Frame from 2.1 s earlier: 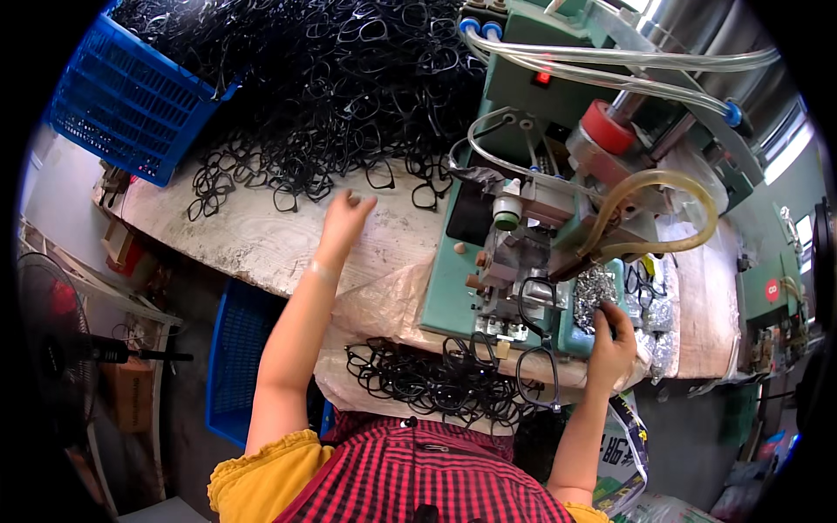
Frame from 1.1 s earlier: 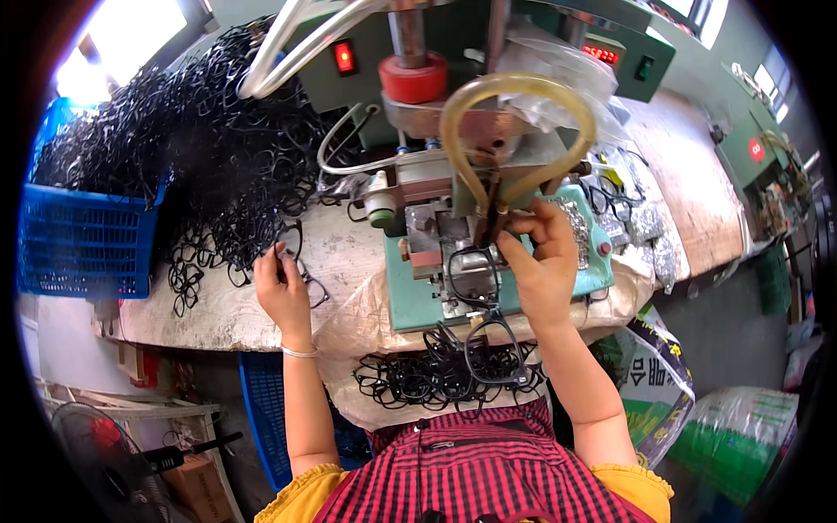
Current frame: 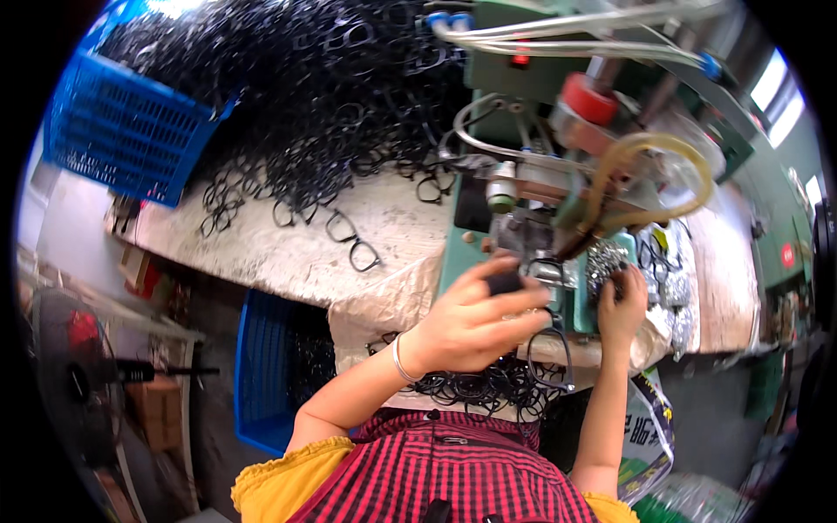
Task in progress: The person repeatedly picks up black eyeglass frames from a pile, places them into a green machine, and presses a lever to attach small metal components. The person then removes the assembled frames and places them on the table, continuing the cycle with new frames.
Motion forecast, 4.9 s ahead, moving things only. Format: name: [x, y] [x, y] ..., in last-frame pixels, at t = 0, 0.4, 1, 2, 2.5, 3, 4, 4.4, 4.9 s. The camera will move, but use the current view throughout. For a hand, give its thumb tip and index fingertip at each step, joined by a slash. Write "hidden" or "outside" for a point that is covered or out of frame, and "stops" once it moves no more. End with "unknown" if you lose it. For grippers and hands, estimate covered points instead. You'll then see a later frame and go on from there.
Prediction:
black eyeglass frame: [353, 241] [353, 241] [350, 246] [473, 186] [549, 327] [545, 303] [545, 324] [545, 324] hidden
black eyeglass frame: hidden hidden hidden hidden hidden hidden [364, 206] [400, 231] [550, 305]
black smartphone: [473, 207] [487, 190] [468, 204] stops
left hand: [509, 315]/[536, 298] [470, 237]/[463, 205] [338, 235]/[355, 211] [502, 213]/[500, 194] [528, 334]/[563, 327] [505, 312]/[508, 284] [357, 242]/[352, 239] [372, 220]/[382, 235] [547, 377]/[553, 364]
right hand: [613, 283]/[617, 279] [625, 277]/[625, 268] [623, 293]/[626, 282] [555, 255]/[584, 219] [614, 276]/[639, 246] [608, 285]/[614, 281] [608, 305]/[610, 295] [561, 257]/[589, 226] [607, 268]/[622, 243]

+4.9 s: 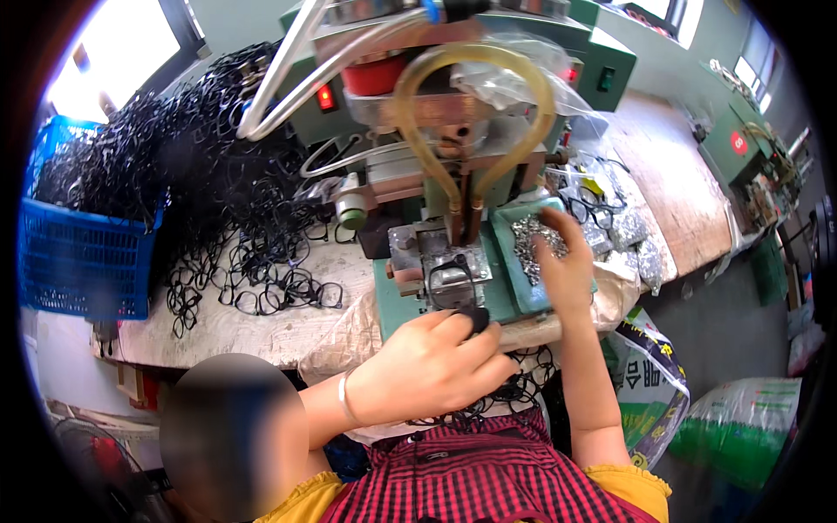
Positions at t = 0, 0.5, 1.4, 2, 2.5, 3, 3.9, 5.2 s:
black eyeglass frame: hidden hidden hidden [323, 299] [461, 324] [477, 327] [463, 330] hidden
black eyeglass frame: hidden hidden hidden hidden hidden hidden [274, 287] [463, 324]
left hand: [488, 374]/[485, 362] [401, 356]/[376, 312] [246, 258]/[250, 249] [310, 286]/[329, 285] [476, 301]/[483, 327] [444, 340]/[469, 361] [263, 291]/[270, 294] [463, 332]/[473, 323]
right hand: [532, 243]/[540, 214] [551, 250]/[556, 245] [558, 253]/[560, 243] [466, 255]/[486, 215] [552, 237]/[565, 208] [542, 280]/[546, 276] [573, 300]/[575, 291] [551, 273]/[553, 263]

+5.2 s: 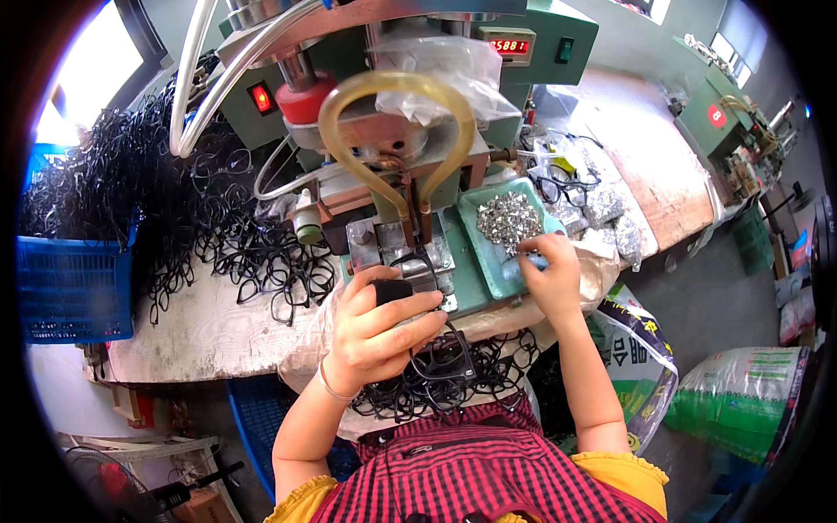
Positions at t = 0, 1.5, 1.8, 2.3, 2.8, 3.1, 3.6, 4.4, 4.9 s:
black eyeglass frame: hidden [250, 260] [245, 282] [433, 320] [415, 326] [426, 331] [426, 331] [426, 331] hidden
black eyeglass frame: hidden hidden hidden hidden hidden hidden hidden [243, 283] [292, 219]
left hand: [431, 327]/[440, 318] [248, 269]/[251, 272] [268, 278]/[257, 267] [433, 333]/[449, 317] [434, 345]/[437, 324] [216, 299]/[205, 286] [266, 259]/[266, 244] [247, 278]/[247, 268] [291, 241]/[293, 218]
right hand: [525, 258]/[526, 247] [448, 240]/[457, 211] [432, 246]/[449, 206] [516, 231]/[525, 203] [519, 256]/[524, 253] [536, 245]/[538, 242] [529, 262]/[533, 257] [418, 250]/[438, 214] [430, 248]/[448, 212]

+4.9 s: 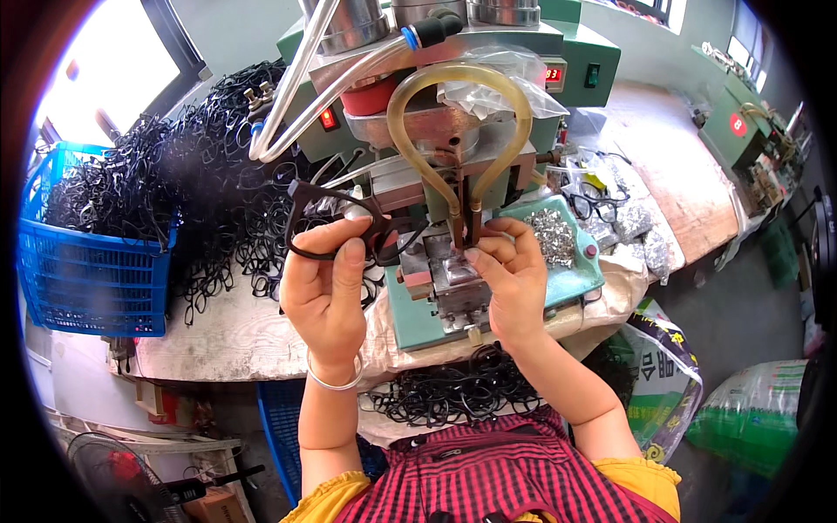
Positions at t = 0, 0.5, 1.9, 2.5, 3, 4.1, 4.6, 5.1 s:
black eyeglass frame: [351, 228] [476, 324] [467, 327] hidden hidden hidden hidden hidden
black eyeglass frame: hidden hidden [300, 267] [344, 255] [472, 327] [474, 325] [474, 325] hidden
black eyeglass frame: hidden hidden hidden hidden hidden hidden [325, 306] [467, 315]
left hand: [353, 247]/[355, 226] [463, 343]/[481, 327] [308, 260]/[307, 262] [352, 271]/[358, 262] [475, 333]/[484, 325] [323, 297]/[315, 295] [322, 298]/[322, 319] [492, 368]/[484, 366]
right hand: [473, 260]/[490, 227] [570, 270]/[574, 255] [516, 266]/[516, 251] [470, 268]/[482, 223] [551, 272]/[554, 259] [589, 293]/[591, 285] [481, 257]/[496, 224] [493, 266]/[500, 216]

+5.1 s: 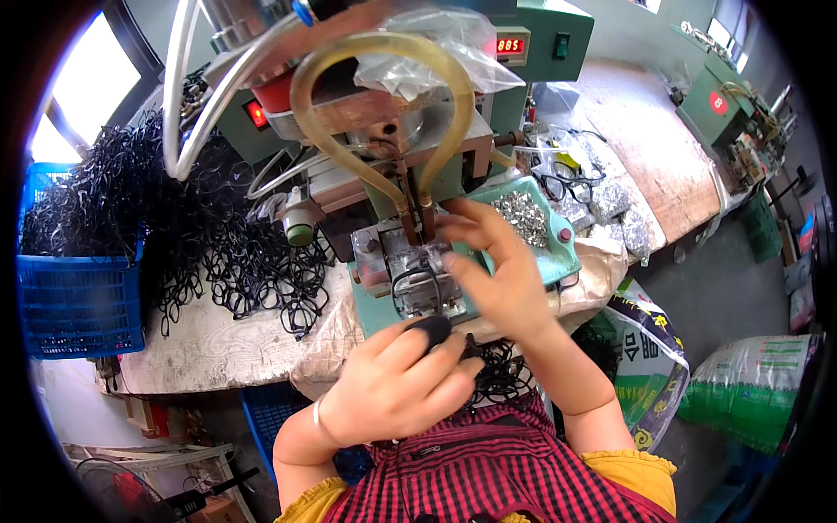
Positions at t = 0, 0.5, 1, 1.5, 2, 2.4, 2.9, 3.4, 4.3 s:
black eyeglass frame: hidden hidden hidden hidden [315, 301] [395, 326] [428, 308] [439, 323] [439, 323]
left hand: [460, 369]/[450, 369] [478, 364]/[460, 362] [291, 282]/[285, 277] [277, 286]/[275, 298] [290, 294]/[303, 303] [443, 400]/[383, 395] [484, 361]/[457, 363] [257, 269]/[250, 260] [297, 279]/[293, 274]
right hand: [456, 256]/[462, 201] [536, 256]/[540, 251] [518, 237]/[517, 229] [563, 276]/[562, 267] [442, 248]/[459, 206] [432, 266]/[450, 201] [534, 252]/[535, 246] [527, 238]/[528, 231] [443, 247]/[453, 217]

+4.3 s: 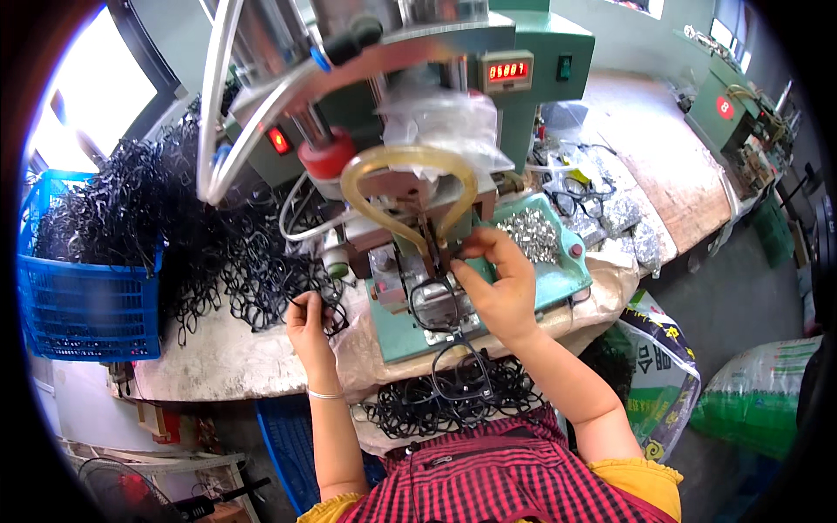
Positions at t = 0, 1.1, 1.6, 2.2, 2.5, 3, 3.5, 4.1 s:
black eyeglass frame: [314, 309] [457, 333] [449, 336] [449, 336] [449, 336] hidden hidden hidden
black eyeglass frame: hidden hidden hidden [319, 301] [340, 324] [448, 344] [450, 333] [462, 327]
left hand: [314, 292]/[311, 288] [457, 356]/[468, 340] [240, 230]/[228, 232] [294, 273]/[305, 272] [312, 299]/[333, 304] [448, 327]/[465, 338] [444, 310]/[471, 325] [293, 271]/[286, 274]
right hand: [456, 263]/[466, 234] [526, 248]/[534, 243] [526, 235]/[524, 229] [497, 272]/[497, 259] [456, 264]/[470, 231] [471, 270]/[476, 223] [531, 265]/[538, 260] [522, 252]/[522, 246]

